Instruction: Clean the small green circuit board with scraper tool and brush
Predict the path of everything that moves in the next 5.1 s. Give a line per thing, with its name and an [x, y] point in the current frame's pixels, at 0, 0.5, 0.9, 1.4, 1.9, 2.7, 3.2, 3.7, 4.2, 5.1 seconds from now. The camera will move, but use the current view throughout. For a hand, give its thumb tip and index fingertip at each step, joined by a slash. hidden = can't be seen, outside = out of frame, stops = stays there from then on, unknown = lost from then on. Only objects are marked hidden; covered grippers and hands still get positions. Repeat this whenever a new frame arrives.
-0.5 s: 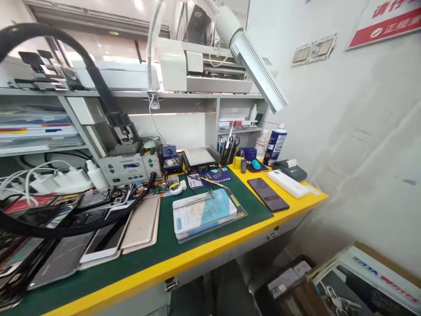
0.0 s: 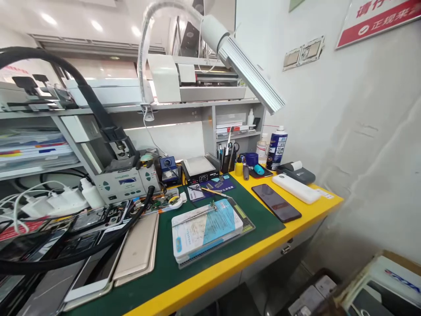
gold-handled scraper knife: [216, 192] [216, 192] [213, 192] [219, 176] [214, 187] [215, 201] [212, 203] hidden hidden [224, 189]
metal tweezers: [193, 217] [193, 217] [202, 215] [194, 212] [194, 213] [195, 219] [196, 221] [196, 221] [196, 223] [196, 230]
small green circuit board: [213, 206] [213, 206] [213, 206] [213, 206] [213, 206] [210, 214] [208, 216] hidden hidden [207, 226]

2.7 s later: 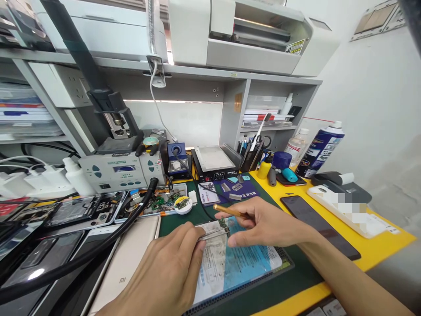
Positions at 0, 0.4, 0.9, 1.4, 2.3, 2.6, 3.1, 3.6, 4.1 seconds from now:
gold-handled scraper knife: [234, 212] [231, 215] hidden hidden [249, 198] [247, 206] [249, 206] [249, 207] [252, 212]
metal tweezers: [208, 235] [208, 238] [209, 238] [208, 241] [206, 249] stops
small green circuit board: [224, 226] [222, 228] hidden hidden [218, 240] stops
left hand: [202, 242]/[205, 248] [202, 247]/[207, 251] [202, 247]/[206, 250] [201, 246]/[207, 248] [188, 258]/[195, 265] [191, 258]/[196, 259] [192, 257]/[198, 254] [193, 258]/[197, 258] [189, 255]/[197, 257]

